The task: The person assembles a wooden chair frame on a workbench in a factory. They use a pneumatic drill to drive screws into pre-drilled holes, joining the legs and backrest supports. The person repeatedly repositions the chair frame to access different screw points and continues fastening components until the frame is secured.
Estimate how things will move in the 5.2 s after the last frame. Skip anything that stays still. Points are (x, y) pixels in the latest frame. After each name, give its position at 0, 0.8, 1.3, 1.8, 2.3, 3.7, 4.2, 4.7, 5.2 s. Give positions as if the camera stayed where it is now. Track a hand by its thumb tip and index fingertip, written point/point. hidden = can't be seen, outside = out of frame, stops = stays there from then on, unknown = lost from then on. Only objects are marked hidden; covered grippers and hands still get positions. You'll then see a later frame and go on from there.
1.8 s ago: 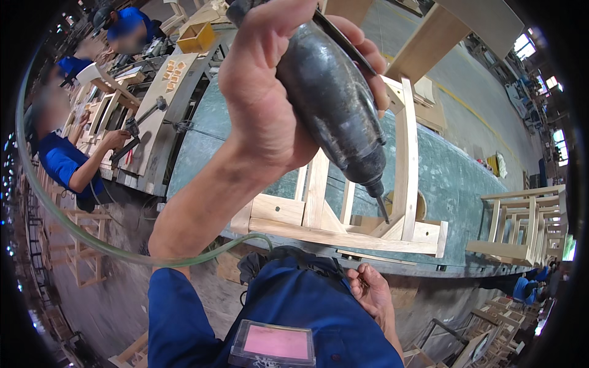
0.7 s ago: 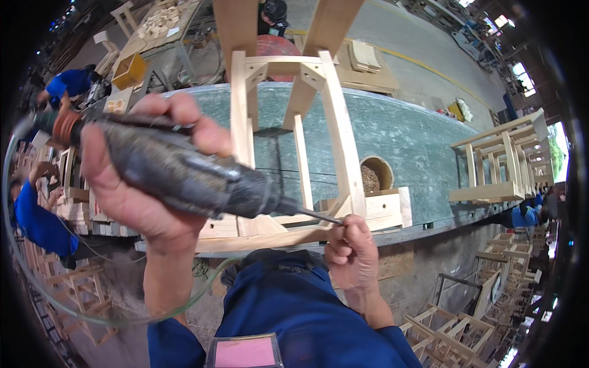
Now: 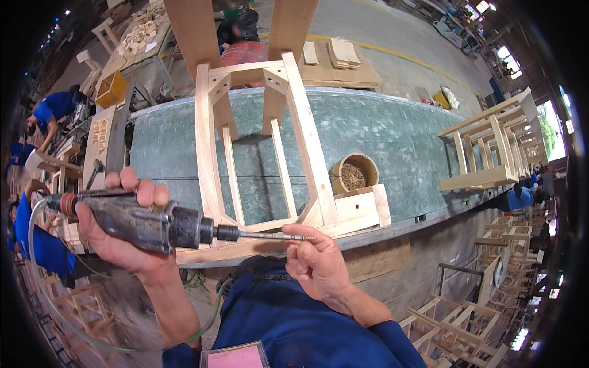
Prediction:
pneumatic screwdriver with air hose: (143, 224) (183, 179) (192, 175) (188, 199) (196, 204) (135, 265) (196, 108) (233, 215) (227, 280)
wooden chair frame: (262, 147) (279, 157) (278, 160) (267, 162) (271, 166) (222, 243) stops
small metal screw: (300, 237) (281, 202) (286, 195) (291, 196) hidden hidden hidden hidden hidden
left hand: (77, 208)/(113, 179) (140, 148)/(168, 150) (152, 141)/(177, 144) (147, 170)/(167, 168) (155, 178)/(173, 178) (95, 313)/(102, 222) (101, 309)/(141, 235) (248, 305)/(200, 183) (249, 328)/(239, 301)
right hand: (296, 242)/(286, 235) (398, 186)/(389, 182) (397, 173)/(388, 169) (396, 171)/(386, 168) (394, 168)/(384, 169) (234, 198)/(201, 246) (255, 30)/(216, 52) (251, 56)/(229, 110) (291, 80)/(281, 79)

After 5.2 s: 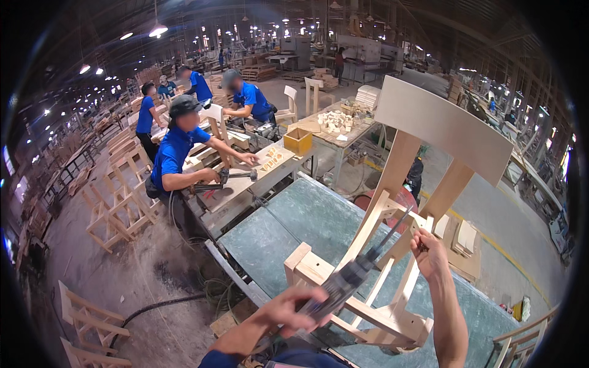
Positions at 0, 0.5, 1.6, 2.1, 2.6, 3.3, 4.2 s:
pneumatic screwdriver with air hose: (336, 290) (280, 364) (369, 275) (372, 277) (376, 283) (377, 283) (388, 279)
wooden chair frame: (391, 239) (386, 250) (394, 243) stops
left hand: (308, 327)/(328, 305) outside (353, 270)/(366, 268) (357, 273)/(369, 270) (360, 283)/(373, 280) (370, 279)/(381, 280) (382, 275)/(391, 276)
right hand: (425, 232)/(421, 229) (427, 232)/(421, 232) (419, 223)/(419, 230) (411, 220)/(412, 227) (412, 226)/(411, 234) (436, 224)/(432, 231) (429, 227)/(420, 233)

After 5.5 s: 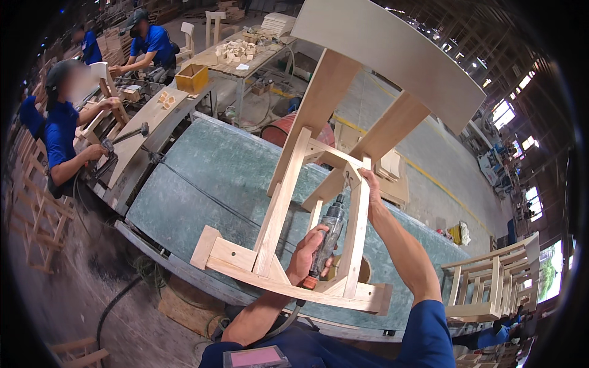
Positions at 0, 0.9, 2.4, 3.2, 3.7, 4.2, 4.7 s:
pneumatic screwdriver with air hose: (327, 236) (300, 255) (237, 224) (253, 203) (269, 187) (285, 164) (300, 159)
small metal screw: hidden hidden (344, 236) (347, 215) (356, 201) (341, 172) (341, 166)
left hand: (319, 233)/(327, 229) (296, 266)/(300, 268) (208, 251)/(223, 252) (225, 225)/(241, 226) (242, 207)/(256, 207) (269, 187)/(267, 179) (285, 180)/(281, 173)
right hand: (363, 168)/(351, 171) (394, 188)/(390, 187) (363, 231)/(355, 228) (360, 214)/(355, 207) (362, 211)/(355, 207) (391, 197)/(381, 203) (382, 169)/(356, 178)

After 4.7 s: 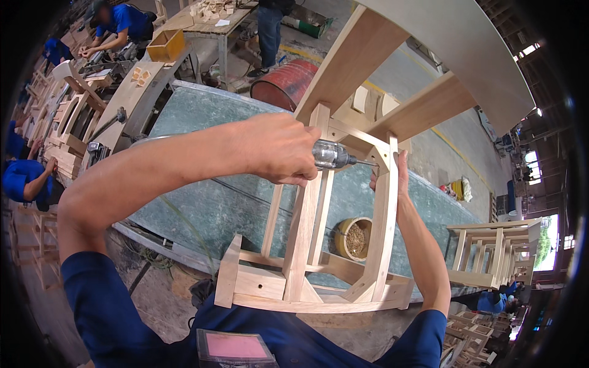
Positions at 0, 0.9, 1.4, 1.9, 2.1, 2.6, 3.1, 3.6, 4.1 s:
pneumatic screwdriver with air hose: (320, 155) (329, 142) (333, 145) (335, 148) (334, 148) (320, 159) (302, 241) (292, 239) (107, 27)
left hand: (303, 184)/(297, 174) (301, 156)/(297, 156) (307, 161)/(304, 159) (309, 165)/(307, 163) (309, 166)/(306, 164) (294, 185)/(304, 182) (261, 227)/(316, 197) (328, 333)/(356, 214) unknown
right hand: (408, 150)/(376, 155) (400, 147)/(380, 157) (400, 147)/(379, 157) (400, 148)/(379, 156) (400, 148)/(377, 156) (408, 162)/(401, 182) (385, 167)/(350, 187) (374, 158)/(334, 148) (379, 236)/(369, 221)

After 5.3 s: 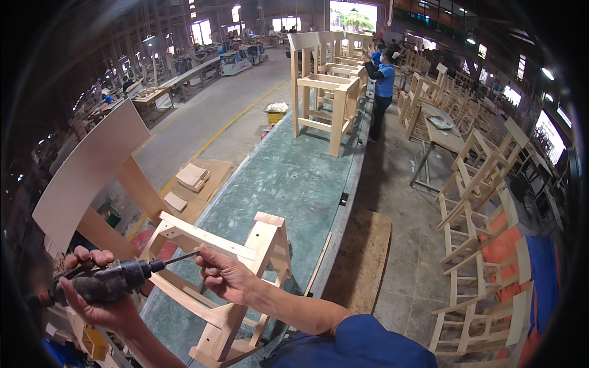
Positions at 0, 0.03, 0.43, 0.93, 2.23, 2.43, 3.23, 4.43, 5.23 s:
pneumatic screwdriver with air hose: (109, 281) (107, 282) (136, 238) (172, 229) (186, 249) (187, 251) (185, 250) (180, 266) (184, 263)
wooden chair frame: (189, 262) (189, 262) (189, 262) (202, 267) (201, 266) (192, 265) (199, 259) (197, 255) (197, 248)
small metal screw: (197, 253) (196, 252) (204, 267) (215, 286) (224, 292) (225, 294) (230, 301) hidden hidden
left hand: (62, 279)/(74, 257) (62, 280)/(73, 257) (99, 204)/(124, 209) (153, 191)/(171, 208) (167, 219)/(187, 234) (170, 220)/(186, 234) (178, 225)/(186, 240) (163, 239)/(176, 251) (179, 240)/(185, 251)
right hand: (204, 247)/(197, 253) (204, 250)/(196, 256) (266, 301)/(261, 307) (248, 313)/(247, 313) (256, 335)/(255, 322) (257, 326)/(255, 318) (255, 325)/(256, 319) (258, 329)/(258, 321) (259, 331)/(256, 317)

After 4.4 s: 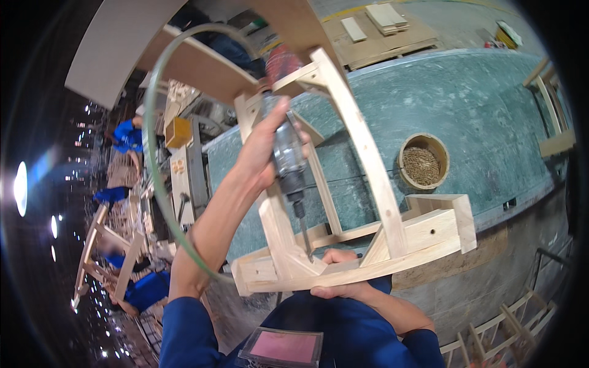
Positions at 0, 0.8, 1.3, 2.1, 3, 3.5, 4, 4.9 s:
pneumatic screwdriver with air hose: (286, 152) (298, 146) (300, 149) (273, 173) (194, 311) (249, 275) (217, 288) (218, 282)
wooden chair frame: (318, 170) (322, 170) (315, 180) (344, 193) stops
left hand: (281, 98)/(297, 122) (310, 108)/(312, 126) (308, 106)/(311, 126) (258, 119)/(288, 111) (91, 277)/(156, 252) (157, 214)/(249, 209) (115, 236)/(194, 216) (86, 183)/(219, 191)
right hand: (312, 293)/(325, 271) (311, 297)/(326, 271) (316, 296)/(329, 271) (382, 252)/(379, 245) (383, 262)/(371, 262) (360, 277)/(349, 274) (339, 296)/(340, 275) (325, 295)/(326, 282)

